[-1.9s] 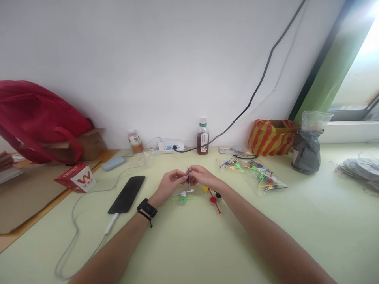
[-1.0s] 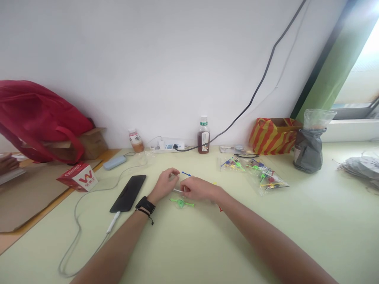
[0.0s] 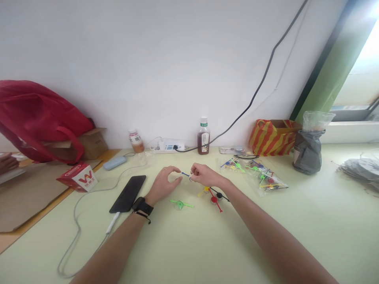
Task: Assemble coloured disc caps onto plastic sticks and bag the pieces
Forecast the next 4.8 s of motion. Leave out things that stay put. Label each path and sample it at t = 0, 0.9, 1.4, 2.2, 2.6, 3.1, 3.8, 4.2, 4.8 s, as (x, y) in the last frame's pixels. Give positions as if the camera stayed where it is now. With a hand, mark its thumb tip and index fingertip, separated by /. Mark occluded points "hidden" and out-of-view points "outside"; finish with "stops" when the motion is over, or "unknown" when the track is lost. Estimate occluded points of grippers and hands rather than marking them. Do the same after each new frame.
white disc cap: (192, 178) (185, 185) (184, 183) hidden hidden hidden (183, 181) stops
white plastic stick: (191, 176) hidden hidden hidden (192, 185) stops
green disc cap: (179, 204) (179, 204) (179, 204) (183, 186) (184, 176) (183, 190) hidden hidden hidden
green plastic stick: (182, 204) (182, 204) (182, 204) (184, 187) (187, 172) (200, 171) (195, 184) stops
yellow disc cap: (206, 189) (206, 189) (206, 189) (206, 189) (206, 189) (206, 189) (206, 188) (190, 171) (188, 174)
yellow plastic stick: hidden (202, 192) (202, 192) (202, 192) (202, 192) (202, 192) (202, 191) (190, 169) (189, 172)
left hand: (182, 178)/(182, 174) (185, 187)/(186, 185) (186, 184)/(188, 183) (176, 167)/(177, 169) (186, 177)/(187, 173) (183, 192)/(184, 189) (184, 183)/(185, 176) (189, 178)/(190, 168) (188, 179)/(190, 175)
right hand: (193, 179)/(193, 175) (195, 174)/(190, 170) (195, 183)/(191, 184) (181, 192)/(185, 187) (189, 176)/(187, 173) (195, 175)/(195, 168) (209, 188)/(207, 188) (193, 173)/(191, 169) (190, 177)/(189, 174)

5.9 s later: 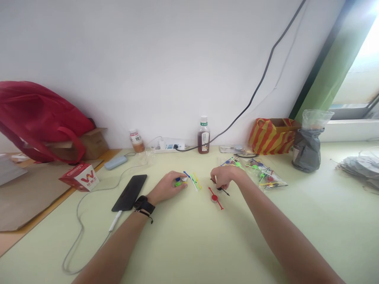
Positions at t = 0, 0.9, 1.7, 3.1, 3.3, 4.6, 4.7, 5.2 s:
white plastic stick: (192, 181) (192, 181) (192, 181) (192, 181) (192, 181) (194, 186) (194, 189) (190, 194)
yellow plastic stick: (197, 180) (197, 180) (197, 180) (197, 180) (197, 180) hidden hidden (193, 188)
black disc cap: (219, 188) (193, 186) hidden hidden (177, 193) hidden hidden hidden
black plastic stick: (223, 190) (195, 166) (199, 178) (199, 178) (199, 178) hidden hidden (194, 187)
red disc cap: (214, 198) (214, 198) (212, 196) (174, 220) (173, 220) hidden hidden (184, 192)
red plastic stick: (216, 199) (216, 199) (214, 196) (200, 177) (200, 177) hidden hidden hidden
left hand: (186, 184)/(188, 177) (194, 188)/(190, 190) (180, 188)/(189, 182) (182, 173)/(185, 173) (184, 175)/(187, 176) (193, 186)/(192, 175) (193, 186)/(193, 175) (189, 180)/(194, 175)
right hand: (221, 189)/(216, 185) (199, 172)/(195, 169) (215, 203)/(211, 198) (183, 208)/(183, 204) (185, 225)/(185, 227) (199, 181)/(197, 179) (197, 182)/(195, 180) (193, 205)/(191, 183)

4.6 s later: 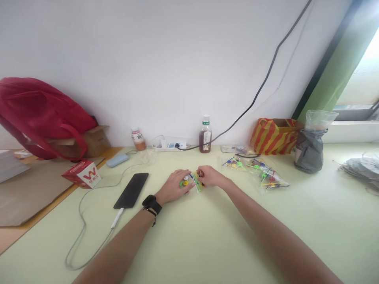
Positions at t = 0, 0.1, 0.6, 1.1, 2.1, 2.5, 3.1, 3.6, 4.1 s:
white plastic stick: (195, 185) (196, 188) (192, 193) (191, 191) hidden hidden hidden (184, 193) hidden
green plastic stick: (198, 185) (197, 185) (195, 184) (193, 184) hidden hidden (189, 191) hidden hidden
red plastic stick: hidden hidden hidden (197, 183) hidden hidden (194, 192) hidden hidden
left hand: (194, 185)/(193, 174) (194, 185)/(194, 174) (191, 179)/(195, 174) (194, 191)/(194, 174) (192, 201)/(193, 175) (193, 200)/(194, 176) (185, 173)/(191, 169) (183, 171)/(190, 169) (179, 165)/(187, 170)
right hand: (200, 180)/(198, 178) (198, 181)/(196, 179) (194, 203)/(192, 182) (193, 195)/(194, 180) (196, 181)/(195, 182) (197, 183)/(196, 183) (192, 185)/(190, 183) (186, 193)/(191, 182) (181, 198)/(186, 184)

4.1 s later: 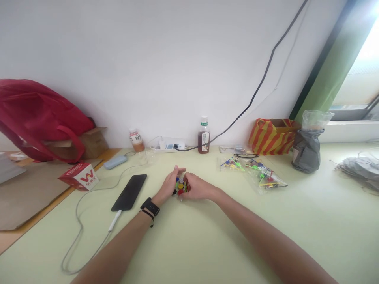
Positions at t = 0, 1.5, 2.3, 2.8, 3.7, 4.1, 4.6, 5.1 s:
small clear plastic bag: (232, 165) (221, 172) (227, 152) (239, 154) hidden hidden hidden hidden
white disc cap: hidden hidden hidden (210, 175) (199, 159) (196, 177) (202, 165) (198, 181)
white plastic stick: hidden hidden hidden hidden (200, 157) (197, 180) (203, 164) (206, 177)
left hand: (177, 166)/(186, 171) (199, 167)/(199, 162) (209, 185)/(213, 165) (210, 179)/(207, 177) (200, 158)/(198, 157) (197, 180)/(195, 176) (205, 167)/(202, 165) (199, 185)/(199, 182)
right hand: (180, 199)/(185, 185) (225, 162)/(226, 161) (227, 141)/(227, 142) (241, 148)/(243, 145) (201, 164)/(201, 162) (196, 182)/(197, 178) (201, 166)/(204, 167) (209, 179)/(209, 176)

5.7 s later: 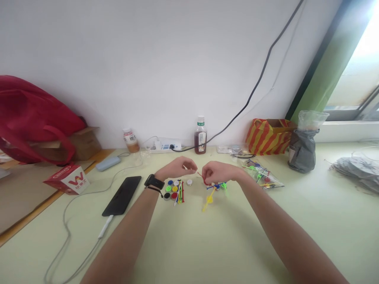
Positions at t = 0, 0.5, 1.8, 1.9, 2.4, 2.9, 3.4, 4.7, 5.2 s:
red disc cap: (207, 181) (201, 170) (198, 184) stops
red plastic stick: (205, 180) (203, 162) (203, 180) stops
yellow disc cap: (210, 200) (210, 200) (200, 162) (200, 162) (194, 191) (194, 193) (192, 190) stops
yellow plastic stick: (208, 201) (208, 201) (201, 157) (202, 160) (205, 175) hidden hidden hidden hidden
blue disc cap: (217, 185) (217, 185) (217, 185) (217, 185) (217, 185) (216, 184) (210, 175) (206, 195) (199, 191)
blue plastic stick: (213, 187) (213, 187) (213, 187) (213, 187) (213, 187) (211, 183) (211, 173) hidden (207, 187)
left hand: (197, 175)/(198, 173) (205, 177)/(201, 173) (202, 162)/(200, 162) (203, 167)/(200, 166) (193, 198)/(196, 192) (192, 199)/(196, 194) (194, 186)/(189, 178) (206, 201)/(208, 196) (194, 179)/(191, 178)
right hand: (209, 185)/(207, 183) (205, 168)/(203, 168) (199, 164)/(201, 162) (200, 164)/(201, 163) (207, 180)/(205, 179) (218, 188)/(214, 186) (211, 173)/(210, 173) (206, 176)/(204, 172) (203, 184)/(202, 179)

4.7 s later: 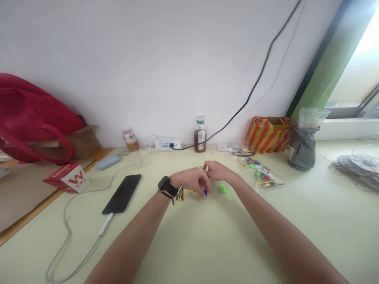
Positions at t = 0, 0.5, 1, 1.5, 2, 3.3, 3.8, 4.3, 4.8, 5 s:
blue disc cap: (205, 192) (199, 189) stops
green disc cap: (223, 189) (223, 189) (223, 189) (223, 189) hidden (219, 183) (218, 180) (208, 192) (203, 202) (204, 205)
green plastic stick: (226, 193) hidden hidden hidden hidden hidden (216, 180) (207, 191) (206, 187) (210, 176)
left hand: (206, 198)/(208, 193) (194, 177)/(191, 176) (182, 182)/(172, 179) (183, 182)/(172, 180) (184, 180)/(173, 181) (191, 181)/(192, 173) (198, 189)/(196, 178) (203, 193)/(208, 186) (200, 203)/(198, 203) (199, 204)/(199, 205)
right hand: (206, 174)/(204, 171) (203, 182)/(202, 177) (187, 185)/(183, 187) (189, 186)/(183, 187) (193, 174)/(189, 173) (222, 186)/(215, 176) (222, 183)/(216, 177) (208, 190)/(208, 189) (205, 195)/(204, 195) (208, 186)/(206, 180)

